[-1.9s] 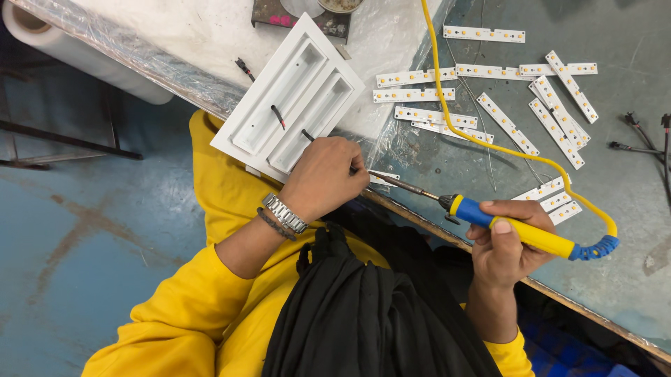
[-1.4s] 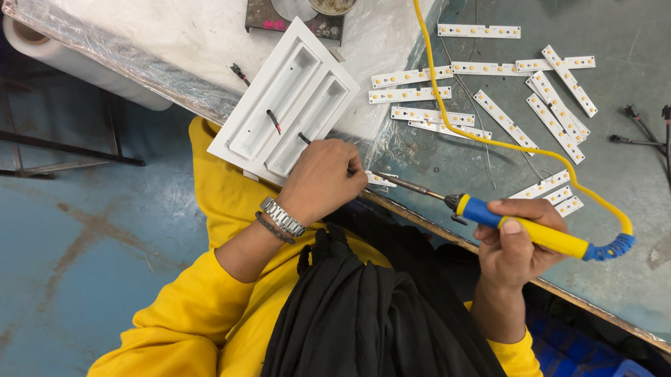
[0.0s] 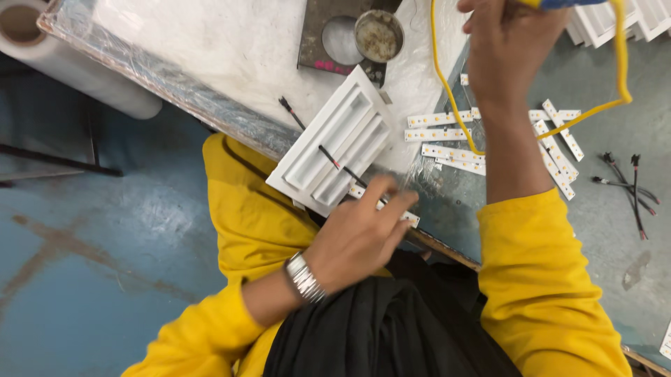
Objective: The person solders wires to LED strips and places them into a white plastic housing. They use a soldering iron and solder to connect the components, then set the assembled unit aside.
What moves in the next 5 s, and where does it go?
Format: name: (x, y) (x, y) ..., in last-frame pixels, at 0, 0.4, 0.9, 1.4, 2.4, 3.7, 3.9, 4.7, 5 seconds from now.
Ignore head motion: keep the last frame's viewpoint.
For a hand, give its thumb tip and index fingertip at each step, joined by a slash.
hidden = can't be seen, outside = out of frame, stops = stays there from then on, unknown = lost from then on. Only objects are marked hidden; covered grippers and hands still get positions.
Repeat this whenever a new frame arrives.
yellow and blue soldering iron: (535, 3) outside (436, 2) stops
white plastic housing: (332, 145) (338, 140) (340, 139) (337, 138) (215, 140) (303, 128) (344, 138) (365, 154) (347, 143)
white LED strip: (384, 206) (384, 204) (384, 204) hidden hidden (281, 28) (335, 20) (418, 62) (395, 37)
black lead wire: (328, 157) (328, 157) (328, 157) (332, 147) (260, 155) (342, 121) (384, 132) (394, 154) (367, 156)
left hand: (403, 220)/(408, 197) (268, 152)/(255, 122) (321, 110)/(318, 53) (322, 126)/(332, 80) (145, 272)/outside (285, 199)/(264, 169) (327, 213)/(304, 182) (356, 198)/(337, 175) (345, 194)/(316, 177)
right hand: outside outside (389, 126)/(391, 108) (311, 190)/(313, 171) (319, 216)/(317, 210) (362, 147)/(355, 138) (394, 170)/(395, 162) (434, 183)/(433, 172) (411, 183)/(408, 170)

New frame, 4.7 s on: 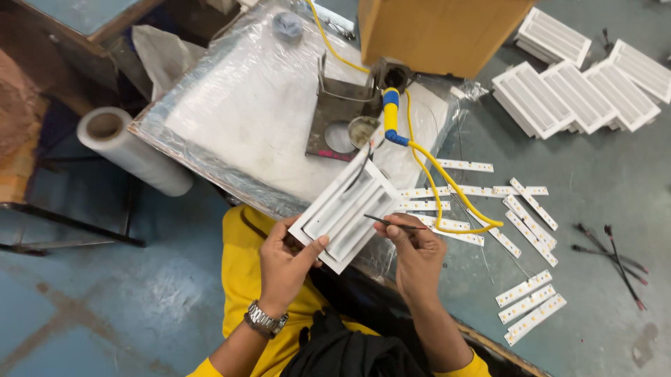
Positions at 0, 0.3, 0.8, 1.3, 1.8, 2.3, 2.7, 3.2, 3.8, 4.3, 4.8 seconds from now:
white plastic housing: (346, 213) (329, 200) (312, 187) (314, 188) (314, 188) (314, 188) (314, 188) (314, 188) (314, 188) (314, 188) (328, 197)
white LED strip: (375, 139) (357, 122) (342, 115) (372, 147) (372, 147) (372, 147) (372, 147) (372, 147) (372, 147) (372, 147) (378, 150)
white LED strip: (438, 222) (438, 222) (438, 222) (438, 222) (438, 222) (432, 219) (431, 225) (425, 265) (400, 254) (392, 248) (380, 232)
black lead wire: (386, 222) (364, 218) (352, 206) (346, 203) (351, 210) (353, 209) (347, 211) (348, 212) (352, 207) (353, 211) (362, 220)
left hand: (324, 238)/(311, 220) (314, 233)/(292, 219) (289, 214)/(257, 189) (383, 226)/(382, 212) (381, 228)/(380, 222) (379, 233)/(381, 224) (369, 236)/(376, 224) (374, 235)/(377, 227) (376, 229)/(379, 222) (377, 236)/(378, 232) (387, 244)/(388, 234)
right hand: (391, 229)/(390, 219) (373, 229)/(371, 218) (360, 216)/(359, 207) (375, 227)/(369, 218) (448, 242)/(447, 230) (443, 229)/(442, 209) (438, 228)/(443, 207) (449, 255)/(453, 237) (424, 249)/(423, 244) (413, 243)/(408, 236) (406, 228)/(403, 218)

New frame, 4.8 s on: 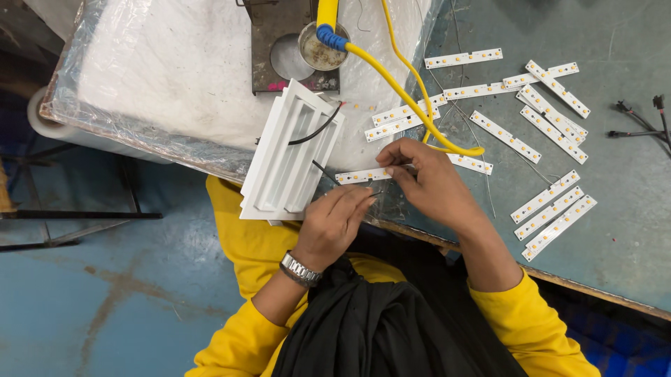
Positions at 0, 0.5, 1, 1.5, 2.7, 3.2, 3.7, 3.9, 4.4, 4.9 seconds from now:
white plastic housing: (291, 154) (273, 150) stops
white LED strip: (323, 87) (324, 93) (328, 71) stops
black lead wire: (332, 179) (319, 166) (312, 164) hidden (323, 170) (320, 168) (322, 168) (321, 168) (319, 167) (312, 168)
left hand: (368, 201)/(367, 190) (353, 179)/(353, 172) (360, 182)/(356, 161) (353, 174)/(365, 174) (367, 187)/(364, 181) (364, 183)/(361, 178) (366, 182)/(362, 180) (365, 182)/(360, 178) (363, 182)/(357, 178) (355, 184)/(349, 181)
right hand: (392, 173)/(385, 161) (398, 172)/(394, 165) (397, 174)/(389, 164) (397, 176)/(391, 167) (387, 169)/(384, 159) (384, 170)/(381, 160) (385, 173)/(382, 161) (386, 173)/(383, 160) (394, 164)/(394, 133) (378, 111)/(438, 39)

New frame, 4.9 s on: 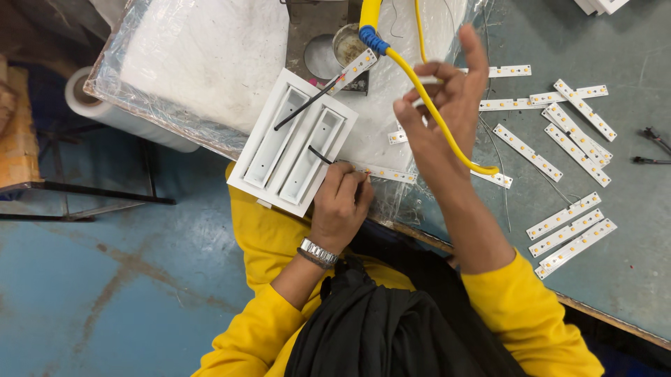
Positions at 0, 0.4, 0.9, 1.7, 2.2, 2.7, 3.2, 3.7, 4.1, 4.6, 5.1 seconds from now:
yellow and blue soldering iron: (370, 12) (370, 12) (371, 16) (634, 144) (640, 201) (520, 230) (474, 255) (456, 253) stops
black lead wire: (327, 160) (321, 162) (321, 163) (319, 153) (313, 161) (332, 155) stops
right hand: (397, 110)/(462, 43) (364, 60)/(390, 9) (344, 28)/(368, 19) outside/(655, 152) outside (552, 253)/(555, 231) (490, 263)/(488, 249) (465, 260)/(466, 243) (460, 257)/(460, 241) (455, 255)/(455, 239) (460, 260)/(460, 245)

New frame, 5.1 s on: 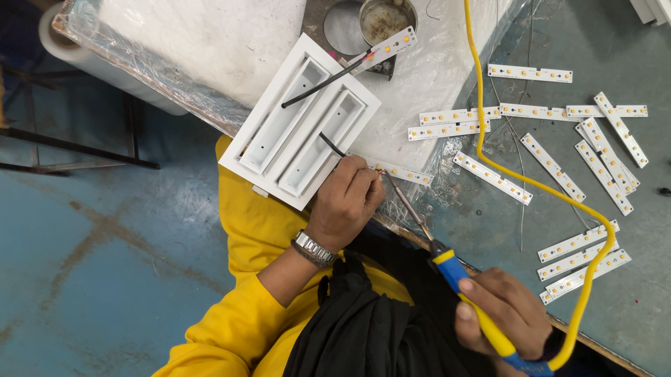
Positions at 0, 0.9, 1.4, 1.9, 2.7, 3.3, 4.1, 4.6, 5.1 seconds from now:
yellow and blue soldering iron: (457, 278) (452, 273) (458, 275) (453, 274) (462, 277) (462, 274) (667, 313) (670, 359) (658, 356)
black lead wire: (339, 151) (339, 152) (339, 152) (339, 153) (339, 153) (339, 153) (319, 154) (311, 156) (311, 159)
left hand: (378, 176)/(373, 177) (377, 179)/(372, 178) (377, 179)/(372, 177) (378, 178)/(373, 174) (378, 179)/(375, 175) (379, 178)/(374, 174) (366, 179)/(366, 177) (360, 182)/(360, 183) (360, 185)/(360, 188)
right hand: (468, 295)/(471, 279) (460, 289)/(463, 271) (467, 293)/(472, 276) (460, 289)/(464, 271) (472, 293)/(474, 276) (475, 290)/(478, 273) outside outside outside

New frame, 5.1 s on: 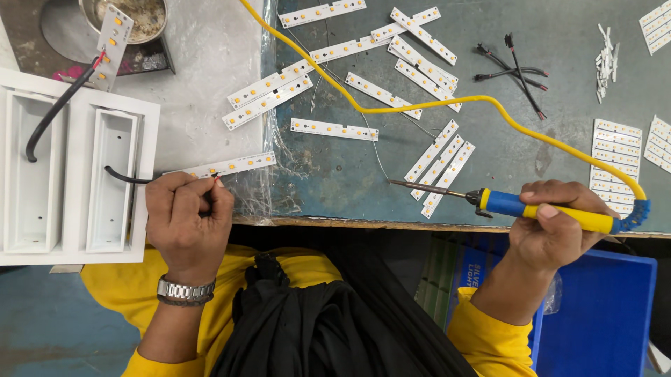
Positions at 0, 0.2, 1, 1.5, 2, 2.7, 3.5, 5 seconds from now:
yellow and blue soldering iron: (510, 205) (509, 205) (513, 208) (510, 207) (520, 220) (451, 230) (231, 306) (245, 195)
white LED strip: (220, 168) (220, 168) (220, 168) (220, 168) (220, 168) (250, 253) (228, 330) (210, 260)
black lead wire: (131, 179) (131, 179) (133, 182) (135, 180) (138, 191) (142, 261) hidden (112, 251)
left hand: (211, 181)/(209, 184) (211, 180)/(209, 183) (213, 184)/(210, 186) (213, 183)/(211, 184) (220, 192)/(214, 198) (230, 259)/(221, 262) (195, 324)/(186, 321) (196, 274)/(196, 266)
right hand: (556, 213)/(545, 209) (554, 214)/(545, 208) (556, 220)/(542, 208) (552, 218)/(541, 211) (565, 234)/(551, 224) (499, 256)/(474, 225) (252, 348)/(236, 304) (235, 237)/(224, 234)

